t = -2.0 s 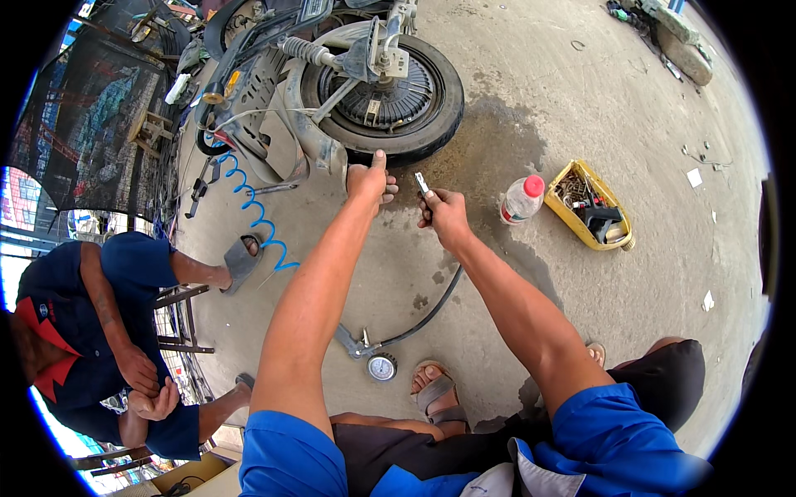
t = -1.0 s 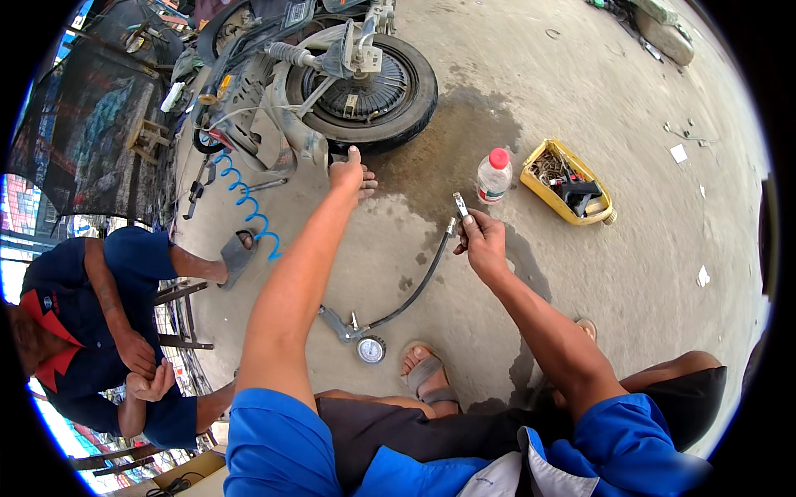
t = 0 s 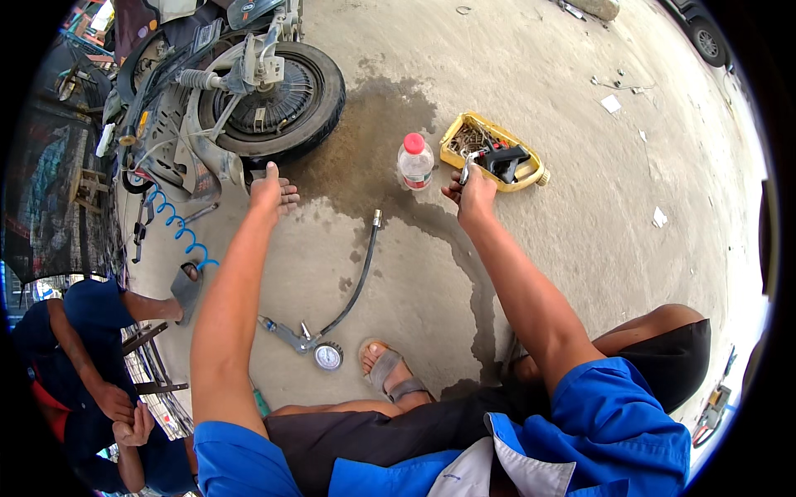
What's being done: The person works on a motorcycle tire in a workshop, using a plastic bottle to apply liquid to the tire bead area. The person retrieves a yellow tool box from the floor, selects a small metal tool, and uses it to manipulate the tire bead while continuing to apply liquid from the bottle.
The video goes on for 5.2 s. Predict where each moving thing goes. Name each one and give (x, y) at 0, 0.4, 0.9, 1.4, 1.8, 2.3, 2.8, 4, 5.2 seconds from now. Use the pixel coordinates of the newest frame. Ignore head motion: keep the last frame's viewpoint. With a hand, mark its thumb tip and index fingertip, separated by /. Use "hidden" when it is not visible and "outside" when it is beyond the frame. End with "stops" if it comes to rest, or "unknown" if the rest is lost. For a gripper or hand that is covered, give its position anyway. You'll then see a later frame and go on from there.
small silver metal tool: (466, 169) (486, 153) hidden hidden hidden hidden hidden hidden hidden
clear plastic bottle with red cap and label: (415, 163) (415, 163) (416, 160) (361, 221) (345, 227) (345, 231) (346, 233) (352, 234) (353, 235)
right hand: (469, 166)/(458, 172) (478, 156)/(491, 162) (405, 178)/(425, 143) (344, 204)/(361, 223) (328, 211)/(347, 225) (327, 216)/(348, 229) (327, 216)/(349, 232) (336, 214)/(349, 231) (335, 216)/(353, 228)

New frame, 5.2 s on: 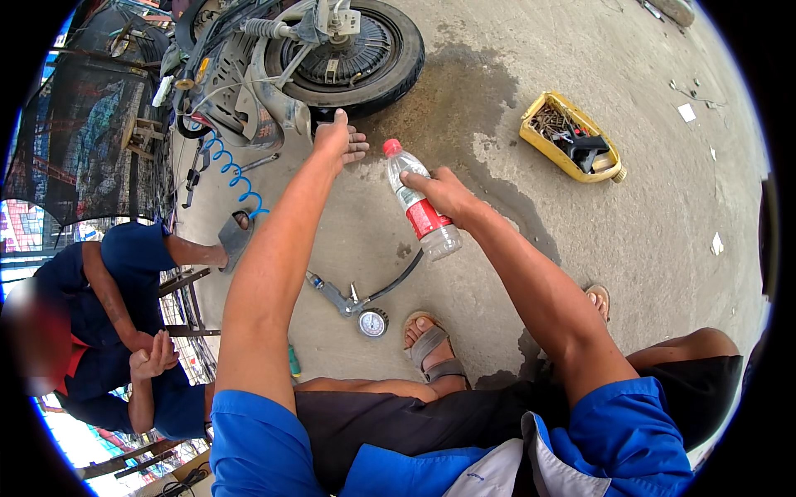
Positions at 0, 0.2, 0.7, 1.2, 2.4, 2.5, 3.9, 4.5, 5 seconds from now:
left hand: (341, 110)/(352, 130) (342, 110)/(353, 130) (343, 109)/(354, 130) (344, 109)/(354, 130) (342, 99)/(344, 113) (341, 99)/(344, 113) unknown
right hand: (405, 177)/(420, 193) (402, 179)/(419, 193) (403, 179)/(418, 198) (399, 180)/(417, 196) (404, 177)/(417, 196) (405, 176)/(418, 195) (416, 161)/(427, 179) stops

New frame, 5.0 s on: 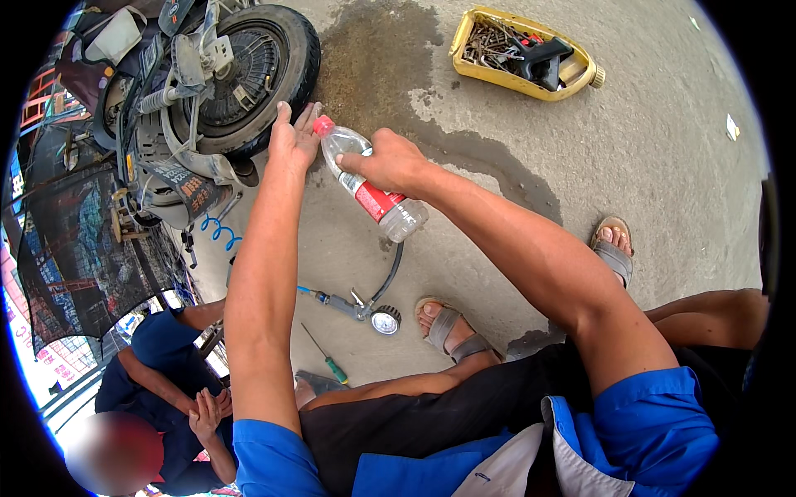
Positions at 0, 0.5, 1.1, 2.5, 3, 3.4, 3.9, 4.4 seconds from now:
clear plastic bottle with red cap and label: (371, 179) (369, 182) (367, 185) (351, 201) (351, 201) (350, 203) (345, 205) (342, 210)
left hand: (279, 102)/(310, 106) (279, 101)/(311, 106) (267, 115)/(294, 121) (262, 155)/(272, 150) (260, 156)/(269, 150) (258, 156)/(269, 148) (260, 154)/(273, 144) (260, 153)/(273, 142)

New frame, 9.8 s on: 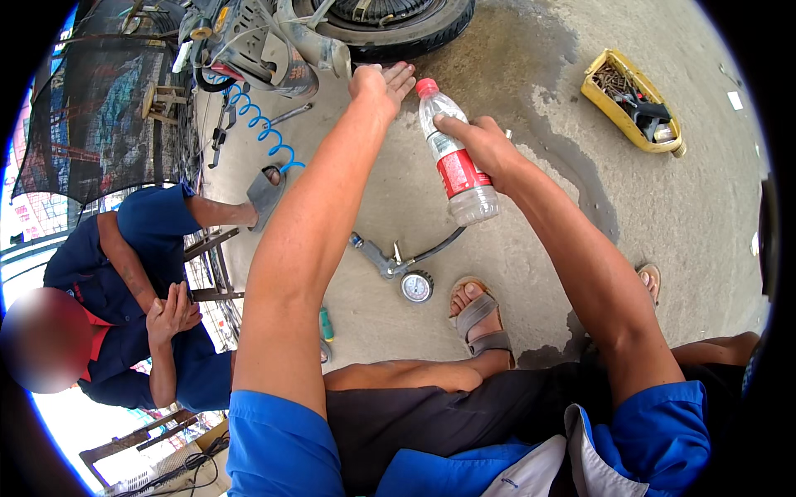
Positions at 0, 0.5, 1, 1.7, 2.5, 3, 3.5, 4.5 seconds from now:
clear plastic bottle with red cap and label: (455, 153) (459, 150) (467, 146) (467, 146) (472, 146) (471, 148) (460, 154) (460, 154)
left hand: (372, 67)/(392, 66) (385, 53)/(395, 62) (392, 43)/(398, 55) (392, 71)/(393, 72) (417, 71)/(415, 69) (415, 75)/(414, 74) (399, 81)/(400, 80) (399, 82)/(400, 81)
right hand: (439, 122)/(446, 143) (444, 121)/(450, 142) (455, 116)/(458, 139) (455, 116)/(459, 139) (457, 116)/(461, 139) (458, 117)/(467, 137) (444, 126)/(456, 144) (444, 125)/(453, 148)

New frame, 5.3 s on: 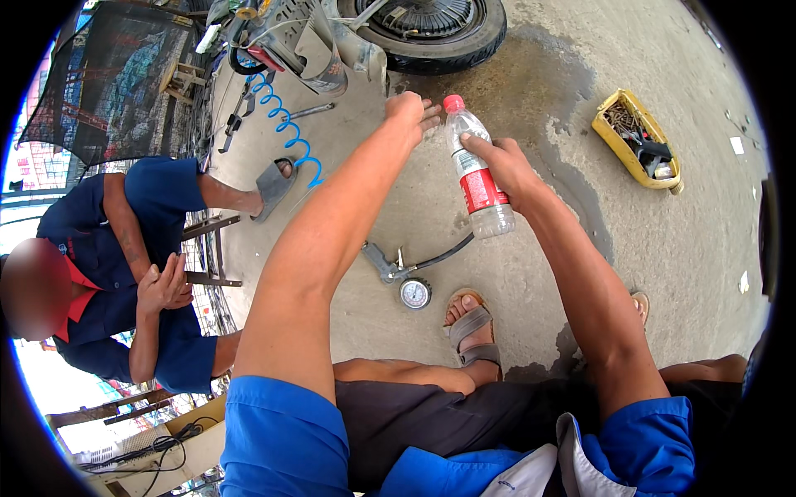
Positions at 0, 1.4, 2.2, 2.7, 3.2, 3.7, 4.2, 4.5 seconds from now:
left hand: (414, 98)/(418, 100) (430, 92)/(430, 91) (442, 86)/(441, 81) (446, 83)/(441, 77) (424, 91)/(407, 75) (427, 101)/(414, 82) (423, 90)/(415, 83) (429, 90)/(417, 82)
right hand: (465, 140)/(473, 158) (477, 139)/(480, 160) (483, 138)/(482, 160) (484, 137)/(486, 157) (480, 139)/(482, 161) (471, 140)/(476, 160) (477, 136)/(479, 156) (482, 134)/(483, 155)

